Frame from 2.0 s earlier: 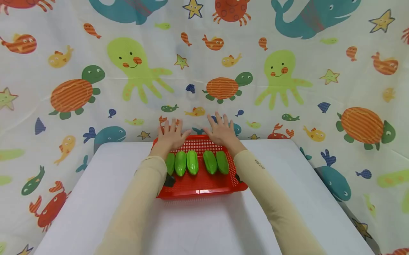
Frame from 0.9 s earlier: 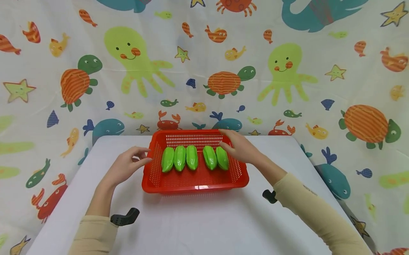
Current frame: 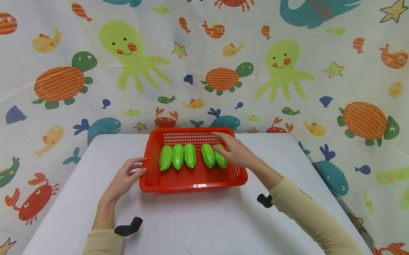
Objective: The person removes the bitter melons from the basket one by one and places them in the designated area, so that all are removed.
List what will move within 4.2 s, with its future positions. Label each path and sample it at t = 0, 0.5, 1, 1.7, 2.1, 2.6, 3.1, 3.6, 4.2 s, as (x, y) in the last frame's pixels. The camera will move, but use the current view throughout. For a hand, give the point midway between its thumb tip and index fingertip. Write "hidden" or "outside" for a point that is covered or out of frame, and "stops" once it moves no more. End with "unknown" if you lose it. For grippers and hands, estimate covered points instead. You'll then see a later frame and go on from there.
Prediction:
right hand: (209, 141) (204, 141) (198, 138) (173, 124) (163, 125) (161, 133) (160, 142) (158, 146) (159, 148)

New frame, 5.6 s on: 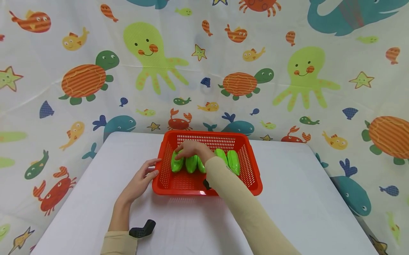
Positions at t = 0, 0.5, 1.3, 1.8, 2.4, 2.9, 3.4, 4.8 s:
green bitter melon: (177, 161) (177, 161) (178, 161) (178, 162) (181, 151) (184, 141) (197, 128) (252, 131)
right hand: (171, 156) (169, 157) (171, 159) (168, 158) (171, 148) (175, 136) (189, 121) (248, 124)

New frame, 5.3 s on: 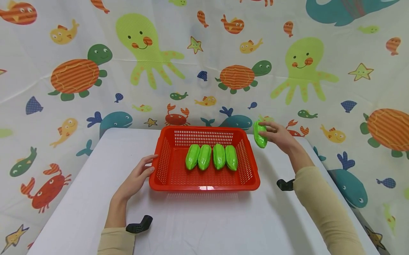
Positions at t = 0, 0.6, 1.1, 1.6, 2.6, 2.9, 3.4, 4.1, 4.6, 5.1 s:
green bitter melon: (260, 134) (265, 149) (265, 156) (265, 156) (264, 156) stops
right hand: (256, 128) (259, 145) (259, 151) stops

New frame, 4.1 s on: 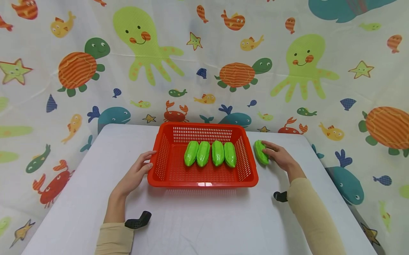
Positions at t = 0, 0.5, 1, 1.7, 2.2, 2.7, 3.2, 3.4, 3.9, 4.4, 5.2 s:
right hand: (259, 146) (266, 139) (266, 124) (252, 113) (243, 112) (232, 105) (217, 104) (212, 105) (203, 108) (196, 116) (189, 139)

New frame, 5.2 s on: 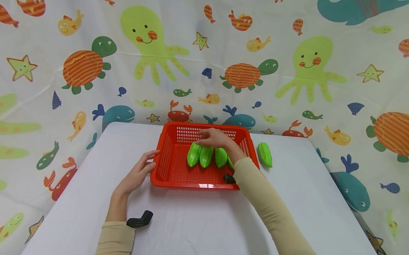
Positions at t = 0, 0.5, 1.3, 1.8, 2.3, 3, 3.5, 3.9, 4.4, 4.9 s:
right hand: (192, 139) (191, 143) (187, 145) (182, 152) (179, 154) (180, 156) (180, 157) (178, 154) (179, 149) (180, 148)

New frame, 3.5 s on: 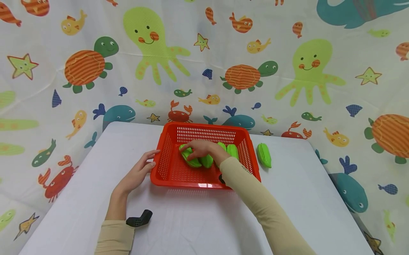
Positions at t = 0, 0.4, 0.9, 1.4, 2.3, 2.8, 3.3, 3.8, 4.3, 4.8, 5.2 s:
green bitter melon: (190, 157) (191, 154) (191, 150) (192, 149) (196, 138) (207, 126) (229, 118) (256, 128) (277, 140) (282, 154) (277, 158)
right hand: (180, 157) (178, 154) (179, 149) (180, 147) (186, 134) (201, 118) (227, 109) (254, 120) (276, 132) (279, 149) (274, 151)

